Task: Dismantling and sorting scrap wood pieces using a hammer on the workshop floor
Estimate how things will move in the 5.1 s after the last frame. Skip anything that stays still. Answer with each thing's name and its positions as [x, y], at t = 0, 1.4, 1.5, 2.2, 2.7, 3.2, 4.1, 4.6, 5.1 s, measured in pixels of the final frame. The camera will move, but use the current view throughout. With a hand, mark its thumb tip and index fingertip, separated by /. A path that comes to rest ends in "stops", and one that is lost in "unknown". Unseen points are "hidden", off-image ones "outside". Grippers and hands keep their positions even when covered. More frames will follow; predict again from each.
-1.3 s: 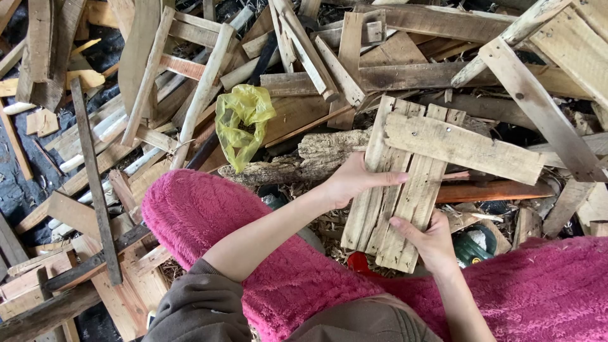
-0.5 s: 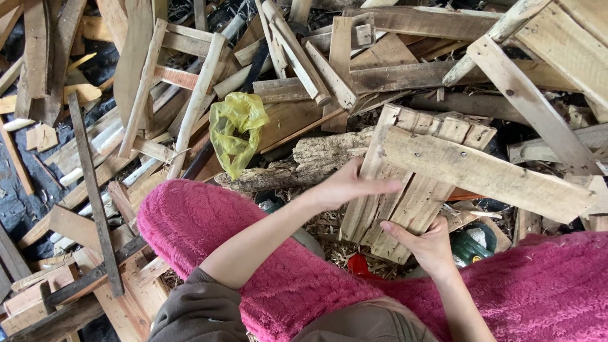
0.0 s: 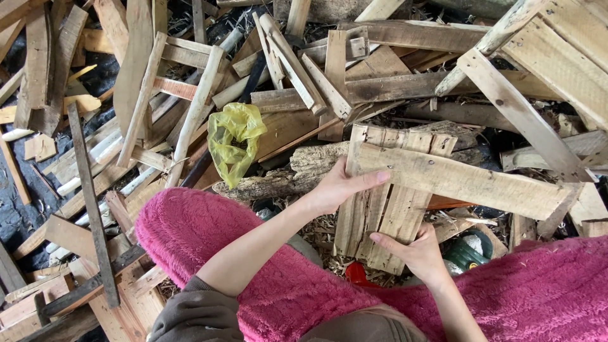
pale wooden panel with cross slat: [394, 195] [389, 183] [386, 177] [399, 180] [466, 189] [413, 186] [405, 171] [403, 167] [401, 156]
left hand: [380, 181]/[385, 159] [386, 163]/[375, 180] [384, 160]/[364, 191] [393, 187]/[395, 157] [371, 151]/[385, 150] [414, 184]/[392, 183] [406, 189]/[399, 184] [395, 190]/[383, 182] [408, 187]/[397, 160]
right hand: [378, 240]/[381, 229] [428, 209]/[462, 168] [371, 231]/[433, 168] [377, 238]/[407, 171] [443, 241]/[412, 192] [442, 230]/[416, 206] [387, 207]/[394, 198] [442, 176]/[429, 185] [448, 176]/[448, 178]

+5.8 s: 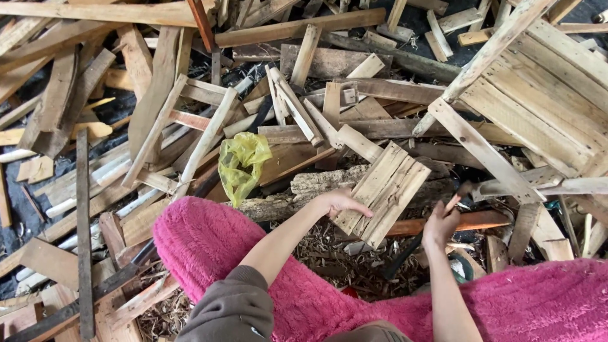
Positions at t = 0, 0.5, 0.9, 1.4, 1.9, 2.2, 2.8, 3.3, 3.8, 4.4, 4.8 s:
pale wooden panel with cross slat: [383, 194] [377, 194] [380, 186] [386, 198] [390, 202] [392, 196] [392, 197] [392, 201] [388, 202] [396, 217] [393, 216]
claw hammer with black grip: [435, 223] [414, 219] [392, 208] [386, 197] [397, 193] [398, 176] [404, 178] [408, 198] [386, 220] [392, 218] [382, 217]
left hand: [370, 214]/[353, 197] [361, 218]/[357, 206] [372, 208]/[367, 195] [379, 221]/[370, 207] [378, 223]/[367, 211] [380, 217]/[375, 207] [380, 219]/[374, 224] [381, 226]/[373, 221] [385, 235]/[372, 223] [380, 241]/[373, 232] [383, 240]/[379, 235]
right hand: [440, 205]/[441, 209] [424, 198]/[430, 185] [422, 199]/[430, 176] [418, 203]/[421, 185] [421, 208]/[421, 206] [436, 187]/[439, 159] [450, 191]/[461, 166] [446, 189]/[450, 165] [419, 203]/[424, 182] [433, 199]/[439, 180] [416, 206]/[420, 192]

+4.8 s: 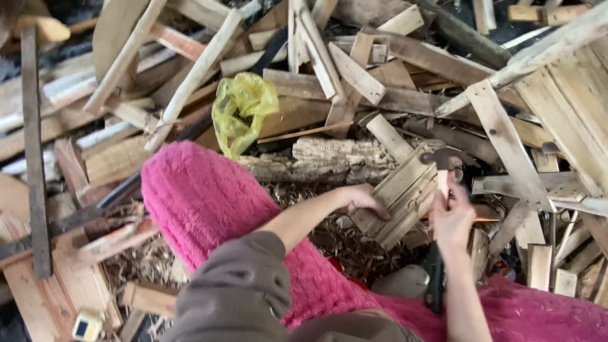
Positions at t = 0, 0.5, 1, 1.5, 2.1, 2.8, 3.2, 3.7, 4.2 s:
pale wooden panel with cross slat: [401, 195] [398, 192] [401, 191] [400, 185] [400, 163] [449, 166] [445, 166] [443, 166] [441, 170]
claw hammer with black grip: [441, 214] [436, 206] [445, 209] [468, 204] [483, 223] hidden hidden hidden hidden
left hand: [386, 218]/[380, 210] [387, 215]/[380, 207] [385, 211]/[379, 202] [388, 210]/[382, 199] [379, 191]/[381, 175] [429, 214]/[413, 178] [425, 214]/[416, 194] [420, 213]/[415, 197] [410, 215]/[398, 201]
right hand: [439, 193]/[446, 179] [424, 185]/[427, 170] [439, 183]/[447, 169] [461, 174]/[465, 164] [477, 196]/[489, 176] [526, 178]/[479, 159] [467, 161]/[457, 165] [461, 162]/[458, 166] [423, 188]/[436, 163]

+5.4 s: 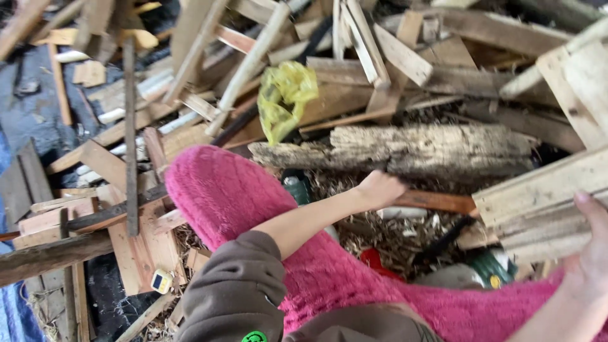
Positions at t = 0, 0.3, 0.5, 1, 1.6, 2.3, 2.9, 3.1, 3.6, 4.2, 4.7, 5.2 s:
pale wooden panel with cross slat: [556, 209] [554, 179] [552, 180] [528, 187] [490, 178] [491, 181] [488, 182] [486, 179] [474, 178] [468, 181] [469, 179] [480, 177]
short reddish-brown plank: [344, 121] [365, 115] [357, 92] [422, 126] [441, 145] [438, 154] [440, 154] [437, 151] [426, 150] [416, 153] [415, 153] [426, 154]
left hand: [403, 195]/[389, 193] [373, 120]/[361, 92] [359, 92]/[358, 94] [424, 108]/[423, 109] [438, 139]/[434, 133] [438, 149]/[427, 149] [444, 146]/[419, 155] [438, 145]/[427, 143] [432, 144]/[425, 145] [447, 163]/[429, 153] [447, 169]/[434, 148] [454, 176]/[440, 153]
right hand: [584, 201]/[583, 190] [544, 186]/[592, 165] [535, 192]/[562, 173] [514, 192]/[533, 166] [475, 190]/[495, 167] [481, 192]/[497, 168] [479, 193]/[492, 169] [476, 191]/[493, 166] [466, 192]/[483, 168] [453, 194]/[470, 168] [453, 195]/[470, 169] [459, 195]/[475, 168]

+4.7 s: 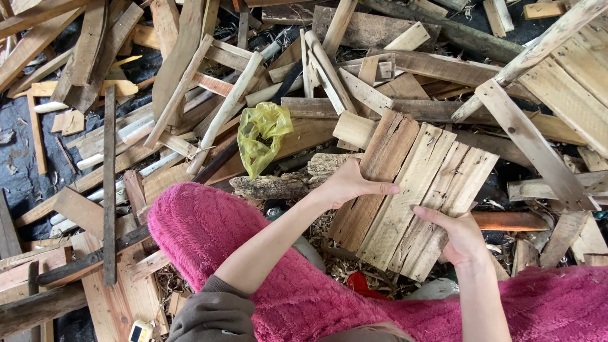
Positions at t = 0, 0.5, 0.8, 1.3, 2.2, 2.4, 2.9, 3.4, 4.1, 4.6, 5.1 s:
pale wooden panel with cross slat: [427, 200] [436, 198] [442, 193] [388, 167] [379, 156] [376, 156] [385, 151] [381, 146] [383, 144] [384, 151] [390, 152]
short reddish-brown plank: [373, 181] [379, 181] [389, 177] [369, 184] [366, 177] [367, 180] [380, 180] [378, 177] [380, 175] stops
left hand: [402, 192]/[392, 175] [407, 198]/[395, 179] [409, 200]/[397, 190] [389, 179]/[408, 169] [387, 176]/[403, 166] [385, 179]/[403, 168] [404, 202]/[410, 165] [401, 191]/[410, 161] [403, 191]/[411, 161] [405, 195]/[409, 162] [276, 160]/[272, 167]
right hand: [420, 218]/[431, 192] [425, 217]/[435, 191] [423, 213]/[440, 185] [467, 192]/[434, 186] [415, 195]/[416, 188] [416, 197]/[420, 189] [421, 183]/[432, 188] [422, 187]/[441, 170] [419, 188]/[420, 162] [414, 198]/[425, 178] [418, 197]/[430, 181]

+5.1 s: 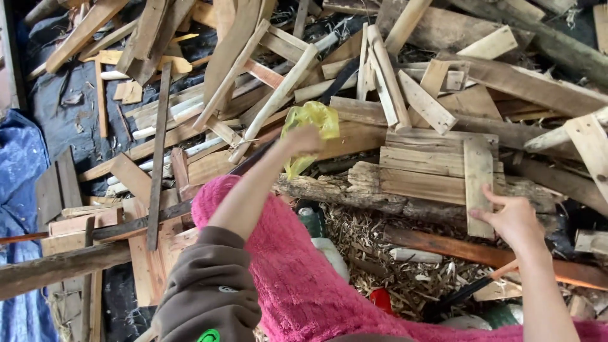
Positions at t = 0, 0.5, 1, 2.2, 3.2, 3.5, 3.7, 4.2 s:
pale wooden panel with cross slat: [442, 157] [434, 155] [434, 153] [424, 150] [434, 150] stops
left hand: [315, 150]/[311, 156] [308, 134]/[302, 134] [295, 130]/[296, 132] [472, 181]/[475, 170] [467, 186]/[468, 176] [470, 190]/[475, 183] stops
right hand: [466, 212]/[483, 195] [461, 209]/[476, 190] [460, 208]/[474, 187] [459, 200]/[471, 181] [463, 202]/[476, 185] [561, 237]/[562, 243] [506, 264]/[496, 273] [498, 256]/[508, 262]

